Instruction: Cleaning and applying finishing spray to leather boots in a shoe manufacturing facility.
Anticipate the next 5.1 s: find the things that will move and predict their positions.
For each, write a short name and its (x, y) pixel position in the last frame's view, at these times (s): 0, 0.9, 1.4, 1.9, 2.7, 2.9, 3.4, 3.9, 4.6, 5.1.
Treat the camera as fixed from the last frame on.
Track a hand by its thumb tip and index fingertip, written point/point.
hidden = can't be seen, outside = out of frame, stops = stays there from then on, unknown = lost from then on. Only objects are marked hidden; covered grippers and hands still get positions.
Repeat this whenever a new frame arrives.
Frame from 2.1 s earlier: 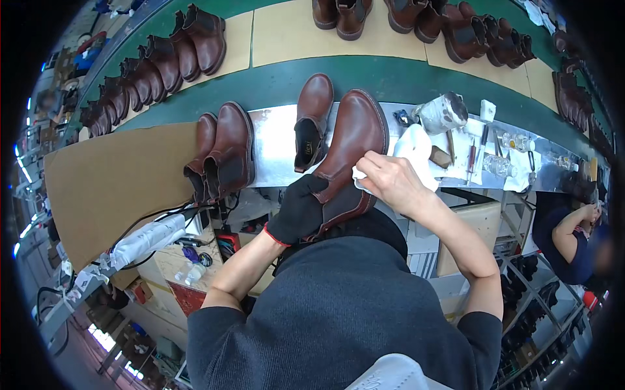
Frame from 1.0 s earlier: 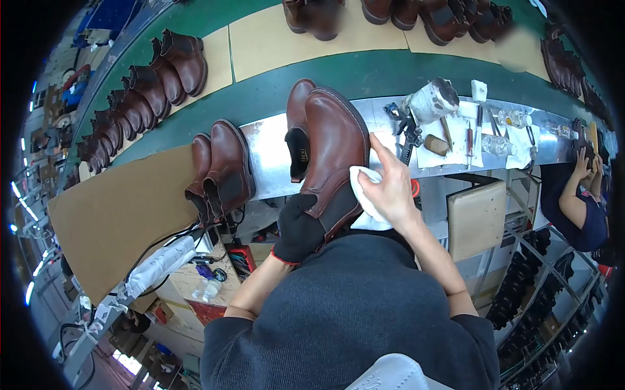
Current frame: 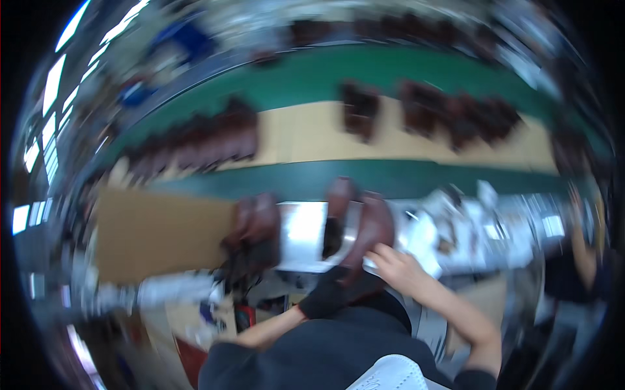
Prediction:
brown leather ankle boot: (369, 239) (375, 242) (367, 237) (376, 244) (376, 246) (384, 243) (379, 219) (404, 181) (402, 192) (376, 228)
brown leather ankle boot: (337, 214) (337, 214) (337, 214) (337, 214) (337, 214) (337, 214) (337, 214) (340, 216) (348, 191) (348, 226)
white wiping cloth: (418, 244) (422, 241) (414, 239) (428, 256) (388, 285) (436, 278) (475, 227) stops
left hand: (351, 284)/(352, 274) (370, 278)/(372, 269) (344, 283)/(347, 270) (355, 276)/(371, 264) (355, 271)/(376, 263) (360, 259)/(381, 250) (322, 203)/(348, 204) (328, 225)/(323, 213) (339, 191)/(354, 188) (338, 222)/(336, 217)
right hand: (378, 269)/(371, 256) (386, 265)/(380, 254) (375, 266)/(372, 258) (386, 268)/(388, 265) (388, 254)/(402, 236) (456, 245)/(453, 232) (391, 213)/(378, 218) (418, 191)/(396, 189) (416, 196)/(394, 196) (377, 216)/(395, 215)

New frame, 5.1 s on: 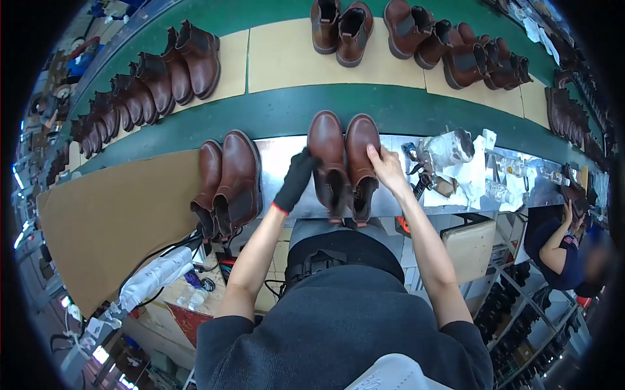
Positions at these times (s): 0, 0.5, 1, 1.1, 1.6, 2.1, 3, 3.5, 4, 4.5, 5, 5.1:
brown leather ankle boot: (361, 164) (368, 171) (369, 177) (369, 178) (367, 181) (362, 172) (371, 165) (374, 158) (373, 158) (368, 162) (375, 149) (373, 150)
spray gun with wrapped cup: (439, 156) (439, 156) (439, 156) (439, 156) (439, 156) (439, 156) (442, 162) (421, 115) (423, 110) (396, 97) (418, 120) (408, 114)
left hand: (318, 160)/(313, 153) (337, 149)/(312, 118) (334, 152)/(318, 122) (334, 151)/(318, 122) (331, 136)/(317, 125) (318, 140)/(317, 131) (329, 127)/(338, 124) (342, 109)/(349, 105) (341, 117)/(349, 110) (344, 117)/(354, 111) (342, 108)/(357, 105) (345, 110)/(359, 107)
right hand: (364, 151)/(381, 148) (354, 149)/(380, 128) (359, 152)/(375, 136) (359, 151)/(376, 136) (359, 145)/(384, 136) (370, 141)/(373, 133) (415, 181)/(417, 182) (387, 173)/(389, 165) (384, 168)/(390, 181) (361, 169)/(370, 167) (380, 172)/(383, 178) (379, 172)/(378, 173)

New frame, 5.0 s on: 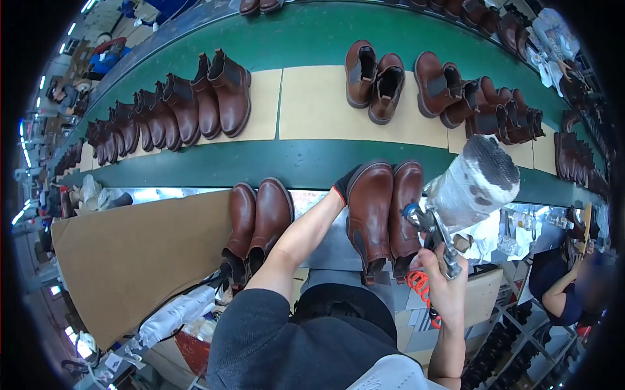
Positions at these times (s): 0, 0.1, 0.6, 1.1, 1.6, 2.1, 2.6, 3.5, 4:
brown leather ankle boot: (403, 210) (402, 210) (411, 212) (403, 213) (396, 178) (394, 210) (392, 214) stops
brown leather ankle boot: (369, 216) (370, 216) (376, 218) (367, 214) (365, 208) (358, 213) stops
spray gun with wrapped cup: (456, 202) (448, 196) (462, 199) (464, 197) (427, 180) (447, 189) (454, 188) (467, 190) (484, 189)
left hand: (375, 167)/(389, 165) (378, 169)/(391, 167) (380, 165)/(395, 164) (375, 169)/(388, 167) (377, 169)/(387, 161) (356, 167)/(365, 165) (362, 170)/(369, 168) (369, 168)/(378, 164) (360, 168)/(367, 165)
right hand: (419, 248)/(419, 251) (418, 248)/(415, 247) (425, 245)/(428, 257) (426, 251)/(423, 246) (390, 237)/(398, 225) (413, 233)/(412, 227) (412, 231)/(410, 231) (429, 235)/(434, 240) (448, 226)/(447, 239)

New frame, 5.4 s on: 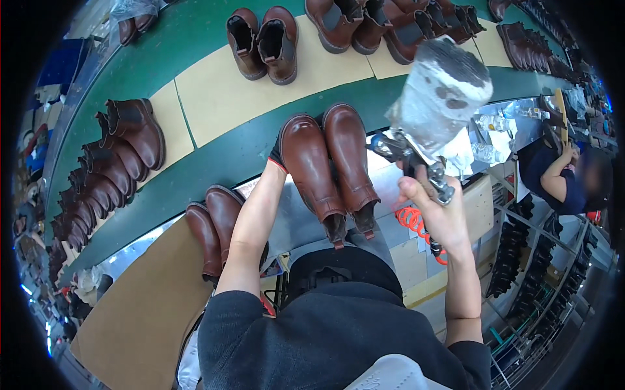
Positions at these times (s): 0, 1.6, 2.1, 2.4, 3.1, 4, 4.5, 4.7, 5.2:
brown leather ankle boot: hidden (354, 170) (363, 169) (366, 172) (368, 170) (344, 165) (345, 120) (337, 117) (340, 121)
brown leather ankle boot: hidden (315, 180) (322, 182) (321, 184) (325, 184) (305, 169) (325, 165) stops
spray gun with wrapped cup: (428, 119) (432, 103) (433, 109) (457, 123) (436, 102) (447, 134) (390, 118) (375, 111) (375, 132)
right hand: (403, 178)/(408, 190) (402, 170)/(410, 176) (407, 170)/(415, 177) (432, 179)/(434, 189) (412, 168)/(424, 174) (410, 173)/(405, 178) (361, 190)/(365, 178) (354, 185)/(360, 168) (353, 200)/(359, 181)

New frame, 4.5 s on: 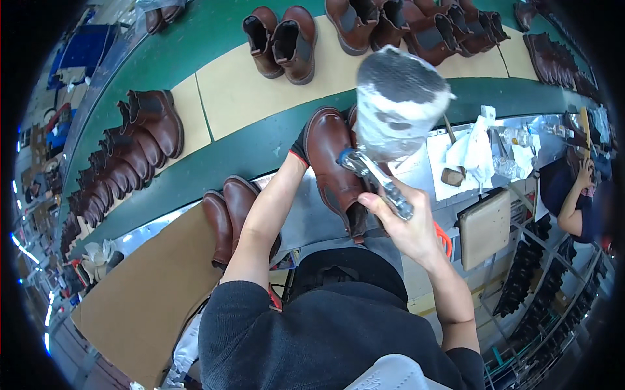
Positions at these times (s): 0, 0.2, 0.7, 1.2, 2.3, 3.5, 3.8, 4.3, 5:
brown leather ankle boot: (353, 122) (345, 119) (349, 122) (368, 161) (354, 159) (303, 137) (302, 146) (327, 178) (323, 159)
brown leather ankle boot: (332, 168) (329, 169) (329, 170) (330, 168) (319, 177) (295, 176) (293, 183) (292, 195) (289, 179)
spray gun with wrapped cup: (389, 129) (371, 121) (371, 144) (419, 145) (427, 149) (427, 149) (427, 149) (427, 149) (424, 134)
left hand: (323, 133)/(327, 121) (333, 124)/(341, 112) (329, 122)/(338, 112) (317, 127)/(324, 122) (311, 136)/(318, 129) (294, 176)/(298, 157) (286, 207)/(304, 172) (337, 224)/(311, 186) (271, 209)/(296, 159)
right hand: (356, 204)/(364, 189) (349, 198)/(359, 179) (349, 213)/(358, 192) (379, 198)/(381, 204) (364, 230)/(378, 208) (320, 183)/(319, 175) (315, 187)/(311, 173) (432, 178)/(444, 167) (404, 160)/(407, 161)

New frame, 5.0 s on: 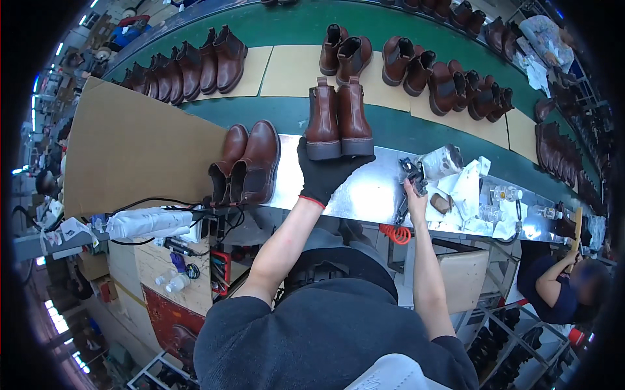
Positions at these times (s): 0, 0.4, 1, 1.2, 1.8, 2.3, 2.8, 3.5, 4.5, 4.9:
brown leather ankle boot: (353, 119) (352, 119) (353, 116) (354, 114) (356, 116) (357, 115) (354, 119) (334, 172) (321, 134) (321, 130)
brown leather ankle boot: (323, 121) (321, 120) (322, 118) (323, 116) (325, 118) (325, 117) (323, 120) (306, 162) (358, 138) (356, 134)
spray gun with wrapped cup: (430, 169) (425, 149) (437, 104) (436, 118) (427, 126) (417, 126) (432, 141) (423, 162) (423, 162) (433, 167)
left hand: (301, 130)/(334, 115) (347, 141)/(340, 119) (329, 133)/(339, 112) (305, 124)/(338, 109) (307, 132)/(337, 111) (359, 148)/(338, 114) (360, 150)/(343, 118) (313, 190)/(312, 165) (331, 132)/(335, 123) (324, 126)/(327, 119)
right hand: (406, 181)/(408, 187) (394, 197)/(396, 199) (398, 158)/(407, 143) (402, 181)/(410, 169) (390, 197)/(401, 180) (388, 184)/(398, 189) (404, 185)/(411, 196) (409, 183)/(426, 178) (417, 202)/(434, 196) (404, 185)/(403, 191)

